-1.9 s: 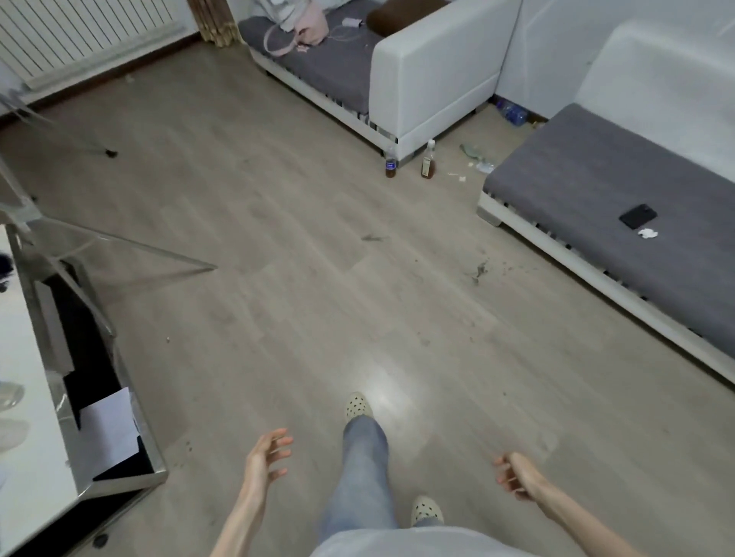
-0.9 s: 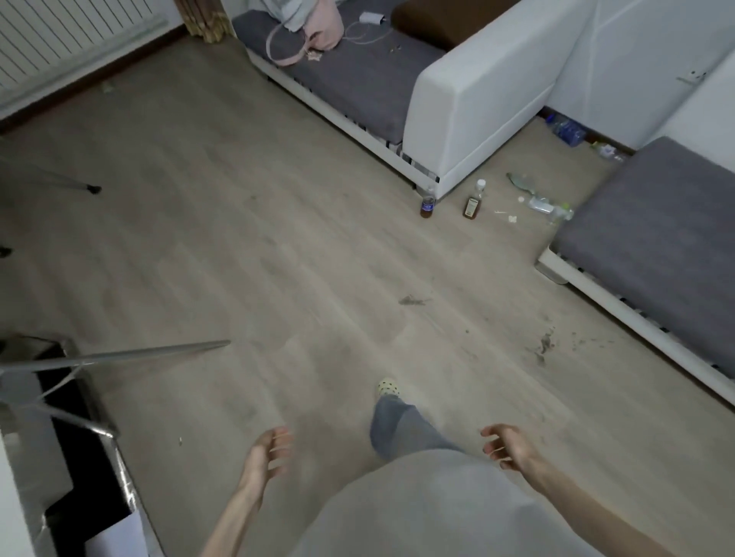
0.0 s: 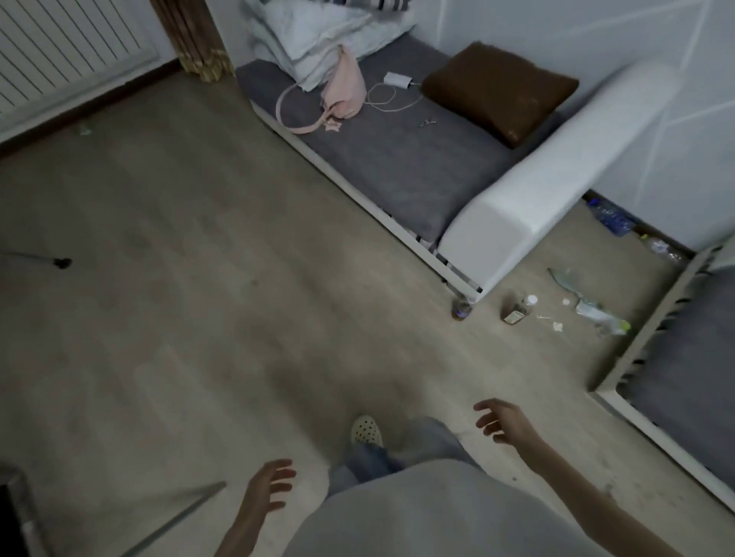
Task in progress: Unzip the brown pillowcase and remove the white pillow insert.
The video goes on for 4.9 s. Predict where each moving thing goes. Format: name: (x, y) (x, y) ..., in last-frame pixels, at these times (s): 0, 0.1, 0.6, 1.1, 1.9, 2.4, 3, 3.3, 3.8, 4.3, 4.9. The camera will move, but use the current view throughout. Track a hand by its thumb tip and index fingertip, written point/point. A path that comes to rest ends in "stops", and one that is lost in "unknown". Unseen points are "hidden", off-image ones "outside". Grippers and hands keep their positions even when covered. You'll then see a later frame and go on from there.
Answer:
brown leather pillowcase: (500, 92) (500, 92) (500, 92) (500, 92) (500, 92) (500, 92) (493, 83) (492, 77) (467, 58) (446, 83) (446, 123)
left hand: (277, 466)/(293, 469) (277, 423)/(292, 428) (307, 214)/(317, 220) (325, 154)/(332, 162) (405, 82)/(411, 86) (433, 108)/(438, 108) (438, 120)/(443, 121) (441, 113)/(445, 114) (440, 41)/(441, 63) (440, 55)/(443, 62) (413, 138)/(409, 150)
right hand: (490, 410)/(475, 415) (487, 389)/(471, 393) (485, 294)/(474, 296) (471, 148)/(460, 151) (471, 101)/(465, 100) (488, 108)/(482, 116) (484, 110)/(478, 117) (481, 112)/(480, 110) (480, 66)/(481, 61) (482, 84)/(480, 84) (435, 172)/(434, 172)

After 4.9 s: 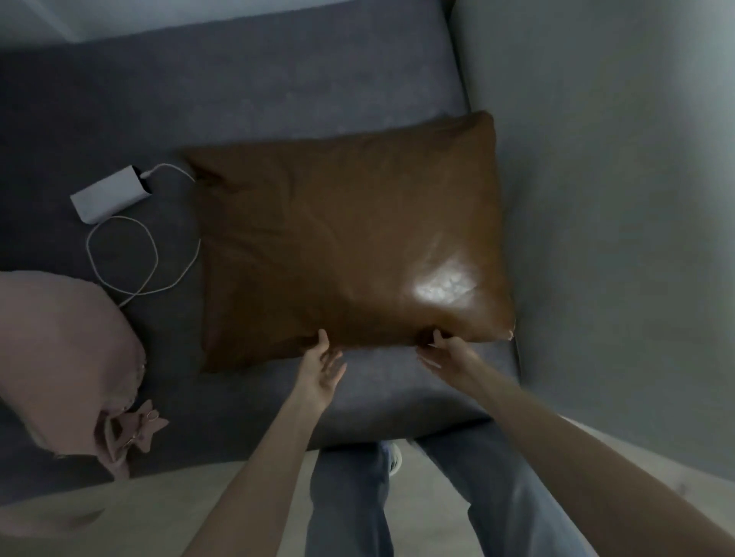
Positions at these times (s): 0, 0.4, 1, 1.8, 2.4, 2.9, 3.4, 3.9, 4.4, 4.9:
brown leather pillowcase: (350, 243) (350, 227) (338, 286) (300, 266) (355, 233) (258, 241) (266, 237) (287, 242) (300, 261) (318, 270)
left hand: (331, 332)/(337, 341) (313, 319)/(311, 321) (245, 282)/(260, 294) (356, 236)/(357, 189) (9, 283)/outside (20, 279)/(3, 262) (30, 291)/(36, 272) (25, 293)/(31, 279) (40, 328)/(21, 309) (36, 323)/(10, 304)
right hand: (429, 338)/(426, 339) (438, 294)/(438, 297) (467, 227)/(460, 247) (522, 195)/(495, 187) (207, 250)/(206, 214) outside (15, 288)/(35, 294) (16, 281)/(50, 294) (4, 321)/(12, 331) (46, 327)/(62, 328)

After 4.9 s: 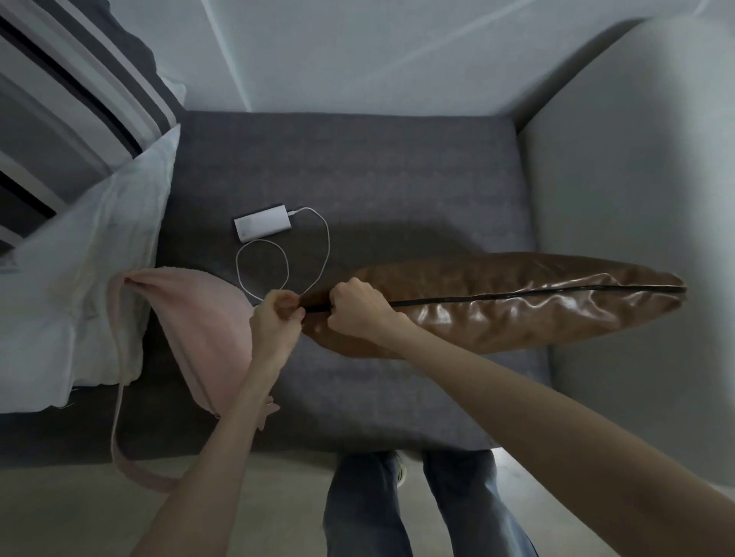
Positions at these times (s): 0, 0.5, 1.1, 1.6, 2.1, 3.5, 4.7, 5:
brown leather pillowcase: (482, 303) (488, 299) (497, 296) (497, 298) (494, 300) (487, 287) (572, 334) (577, 334)
white pillow insert: hidden hidden hidden hidden (519, 274) (480, 269) (708, 309) outside
left hand: (300, 309)/(299, 295) (427, 312)/(424, 274) (427, 317)/(426, 280) (432, 298)/(429, 282) (385, 311)/(393, 308) (348, 314)/(345, 244) (558, 302)/(562, 287) (589, 306)/(600, 283)
right hand: (331, 312)/(339, 314) (461, 287)/(467, 288) (696, 291)/(694, 291) (518, 312)/(494, 295) (474, 291)/(462, 281) (373, 291)/(365, 284) outside (687, 348)/(660, 285)

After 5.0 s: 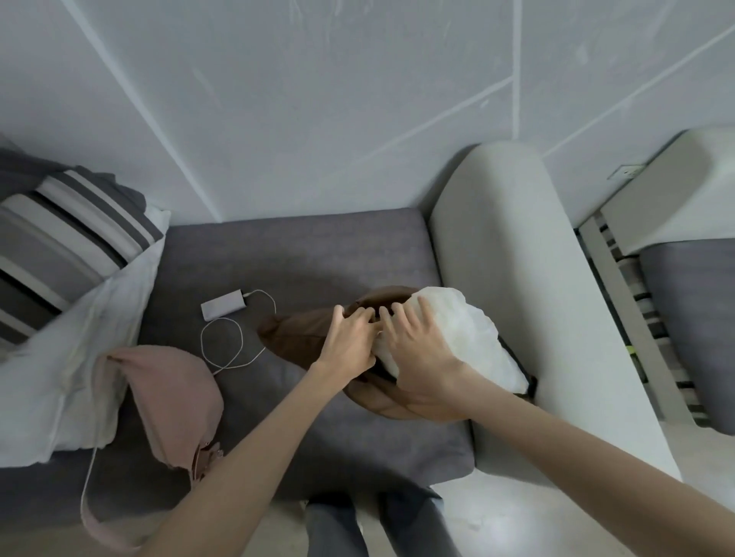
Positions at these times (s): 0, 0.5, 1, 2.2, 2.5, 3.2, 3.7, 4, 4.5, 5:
brown leather pillowcase: (367, 362) (351, 382) (302, 364) (270, 395) (258, 394) (219, 382) (241, 380) (245, 391) (236, 381) (235, 391)
white pillow insert: (459, 342) (421, 377) (351, 406) (367, 374) (354, 384) (318, 383) (348, 378) (373, 376) (391, 364) (400, 305)
left hand: (371, 343)/(382, 329) (347, 383)/(350, 347) (261, 355)/(297, 318) (259, 384)/(272, 348) (233, 393)/(252, 355) (203, 392)/(232, 352) (258, 390)/(274, 351) (267, 397)/(282, 358) (270, 379)/(267, 340) (225, 398)/(222, 355)
right hand: (394, 361)/(385, 326) (371, 380)/(367, 367) (325, 360)/(309, 348) (289, 412)/(283, 354) (293, 388)/(276, 358) (347, 351)/(341, 361) (286, 440)/(276, 393) (340, 407)/(317, 364) (395, 338)/(382, 334) (436, 287)/(445, 287)

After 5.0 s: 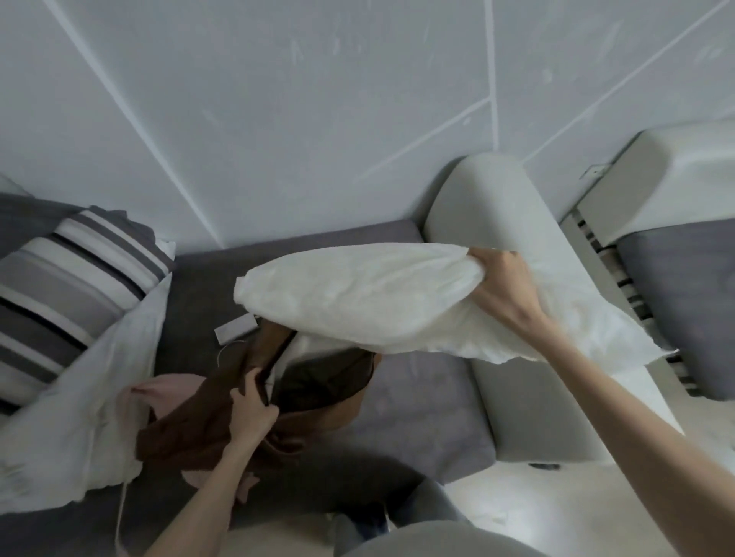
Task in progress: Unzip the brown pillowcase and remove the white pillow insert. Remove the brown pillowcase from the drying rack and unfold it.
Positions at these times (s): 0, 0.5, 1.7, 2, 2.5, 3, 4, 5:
brown leather pillowcase: (264, 408) (276, 420) (211, 334) (229, 364) stops
white pillow insert: (436, 301) (444, 265) (405, 226) (382, 235) (369, 222) (382, 279) (382, 279) hidden
left hand: (270, 408)/(261, 369) (280, 446)/(274, 405) (279, 299)/(262, 294) (322, 211)/(342, 218) (340, 250)/(340, 240) (336, 380)/(335, 373) outside outside
right hand: (467, 281)/(476, 280) (490, 221)/(496, 223) (438, 184)/(443, 188) (397, 185)/(407, 187) (412, 227)/(406, 220) (460, 335)/(454, 338) (399, 391)/(386, 405) outside

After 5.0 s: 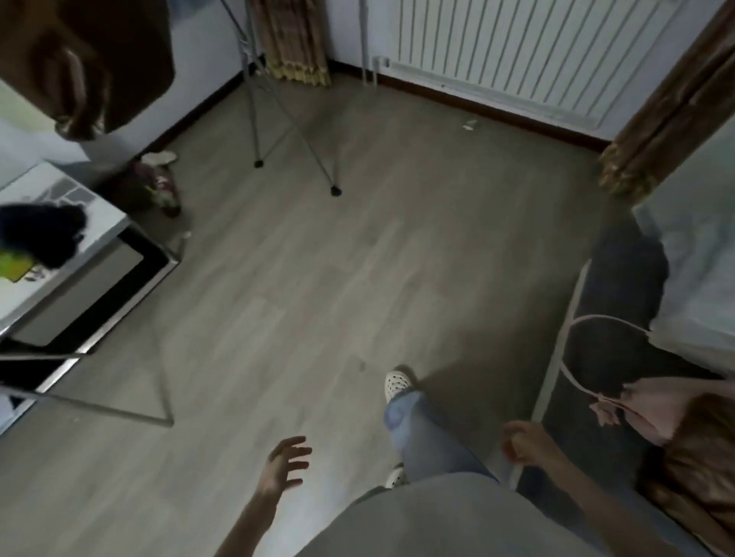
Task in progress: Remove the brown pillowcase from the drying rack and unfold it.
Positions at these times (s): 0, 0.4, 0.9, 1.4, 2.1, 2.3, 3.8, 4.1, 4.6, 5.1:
brown leather pillowcase: (86, 60) (86, 60) (86, 60) (86, 60) (86, 60) (98, 58) outside outside outside (361, 77)
left hand: (295, 455)/(307, 446) (238, 362)/(250, 355) (244, 366)/(251, 359) (166, 247)/(176, 243) outside outside outside outside outside outside
right hand: (518, 443)/(500, 441) (455, 362)/(446, 363) (356, 237)/(345, 244) (314, 195)/(303, 195) (171, 12)/(159, 9) outside outside outside outside outside

